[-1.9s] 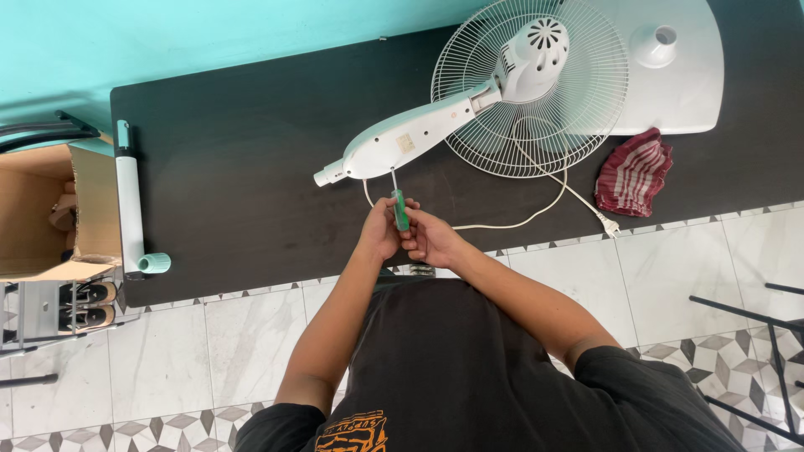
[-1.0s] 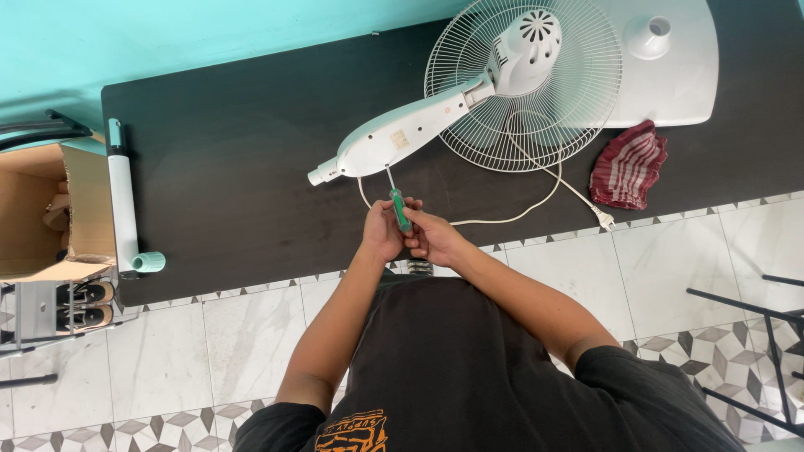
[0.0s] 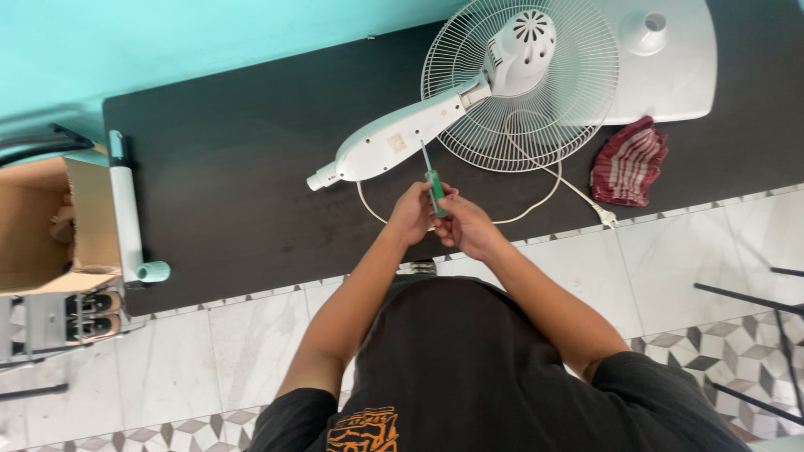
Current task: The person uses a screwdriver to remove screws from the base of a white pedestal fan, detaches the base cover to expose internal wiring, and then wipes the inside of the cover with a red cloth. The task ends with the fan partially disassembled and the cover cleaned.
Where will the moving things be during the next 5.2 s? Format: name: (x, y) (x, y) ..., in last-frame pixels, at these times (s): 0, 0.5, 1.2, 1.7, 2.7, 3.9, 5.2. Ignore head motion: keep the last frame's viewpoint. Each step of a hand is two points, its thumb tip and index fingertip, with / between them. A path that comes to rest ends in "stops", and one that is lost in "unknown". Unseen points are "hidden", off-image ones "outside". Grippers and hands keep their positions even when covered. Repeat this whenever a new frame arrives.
green-handled screwdriver: (433, 180) (432, 169) (436, 167) (434, 163) (432, 156) (408, 165) (432, 162)
left hand: (428, 184)/(446, 189) (426, 169)/(445, 176) (430, 169)/(449, 176) (428, 164)/(446, 171) (431, 167)/(443, 172) (402, 167)/(415, 175) (430, 161)/(440, 173)
right hand: (443, 199)/(438, 204) (445, 182)/(438, 194) (454, 179)/(444, 194) (453, 170)/(440, 187) (436, 171)/(456, 174) (418, 197)/(413, 179) (444, 189)/(437, 176)

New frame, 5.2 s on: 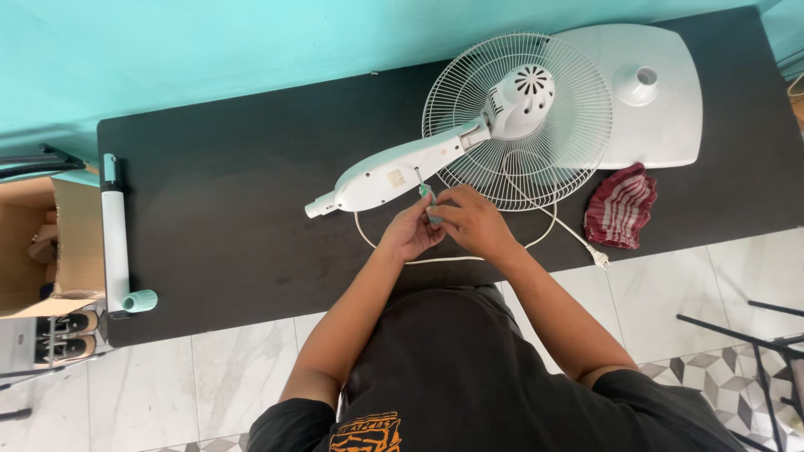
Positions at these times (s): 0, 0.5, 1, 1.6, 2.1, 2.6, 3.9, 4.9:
green-handled screwdriver: (427, 196) (429, 195) (430, 193) (429, 194) (429, 193) (428, 195) (431, 196) (444, 188)
left hand: (424, 194)/(434, 204) (425, 194)/(435, 202) (425, 195)/(436, 201) (427, 194)/(436, 203) (422, 191)/(433, 203) (429, 198)/(436, 203) (426, 200)/(437, 206) (444, 193)/(453, 201)
right hand: (439, 223)/(432, 211) (441, 219)/(437, 205) (441, 220)/(441, 203) (436, 225)/(430, 200) (443, 221)/(431, 205) (439, 230)/(436, 198) (438, 228)/(443, 202) (457, 218)/(455, 196)

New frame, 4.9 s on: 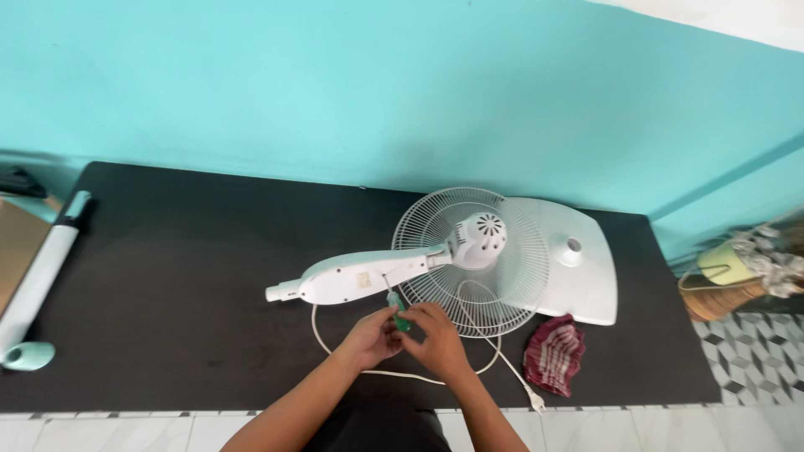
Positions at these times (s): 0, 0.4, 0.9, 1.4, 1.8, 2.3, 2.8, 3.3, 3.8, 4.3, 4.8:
green-handled screwdriver: (396, 303) (384, 302) (375, 301) stops
left hand: (394, 307)/(400, 316) (378, 303)/(387, 310) (376, 298)/(383, 310) (379, 303)/(385, 312) (376, 305)/(387, 311) (374, 305)/(382, 312) (375, 306)/(381, 313) (373, 302)/(383, 313) (372, 308)/(387, 308) (375, 303)/(383, 312) (374, 301)/(382, 310)
right hand: (402, 334)/(405, 313) (385, 330)/(388, 314) (378, 338)/(384, 315) (382, 334)/(381, 317) (383, 332)/(390, 315) (380, 334)/(388, 317) (377, 338)/(383, 313) (383, 335)/(382, 318) (375, 331)/(388, 315) (376, 336)/(386, 311) (380, 335)/(380, 317)

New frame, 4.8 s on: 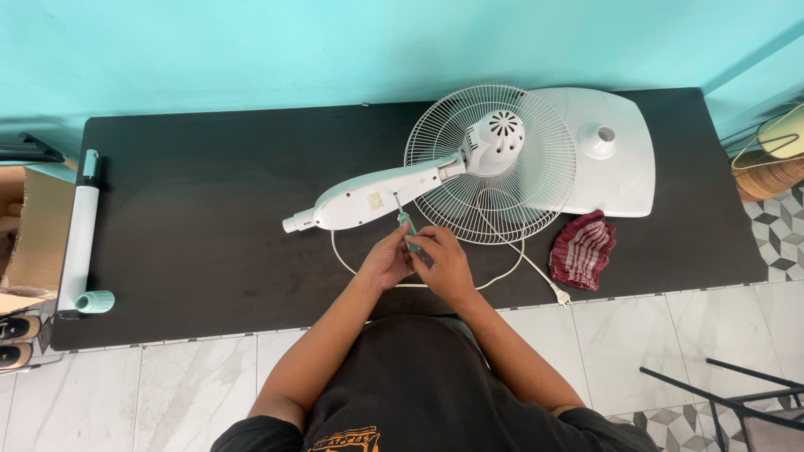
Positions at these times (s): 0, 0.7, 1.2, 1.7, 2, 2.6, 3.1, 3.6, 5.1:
left hand: (404, 223)/(413, 231) (405, 223)/(412, 234) (406, 229)/(415, 236) (408, 230)/(417, 240) (406, 227)/(413, 239) (408, 233)/(416, 238) (406, 232)/(413, 240) (407, 242)/(412, 251) (395, 234)/(405, 245)
right hand: (413, 254)/(411, 237) (416, 253)/(417, 236) (415, 253)/(420, 235) (410, 259)/(419, 235) (416, 257)/(418, 240) (414, 258)/(423, 242) (413, 260)/(422, 239) (416, 266)/(423, 249) (408, 265)/(405, 247)

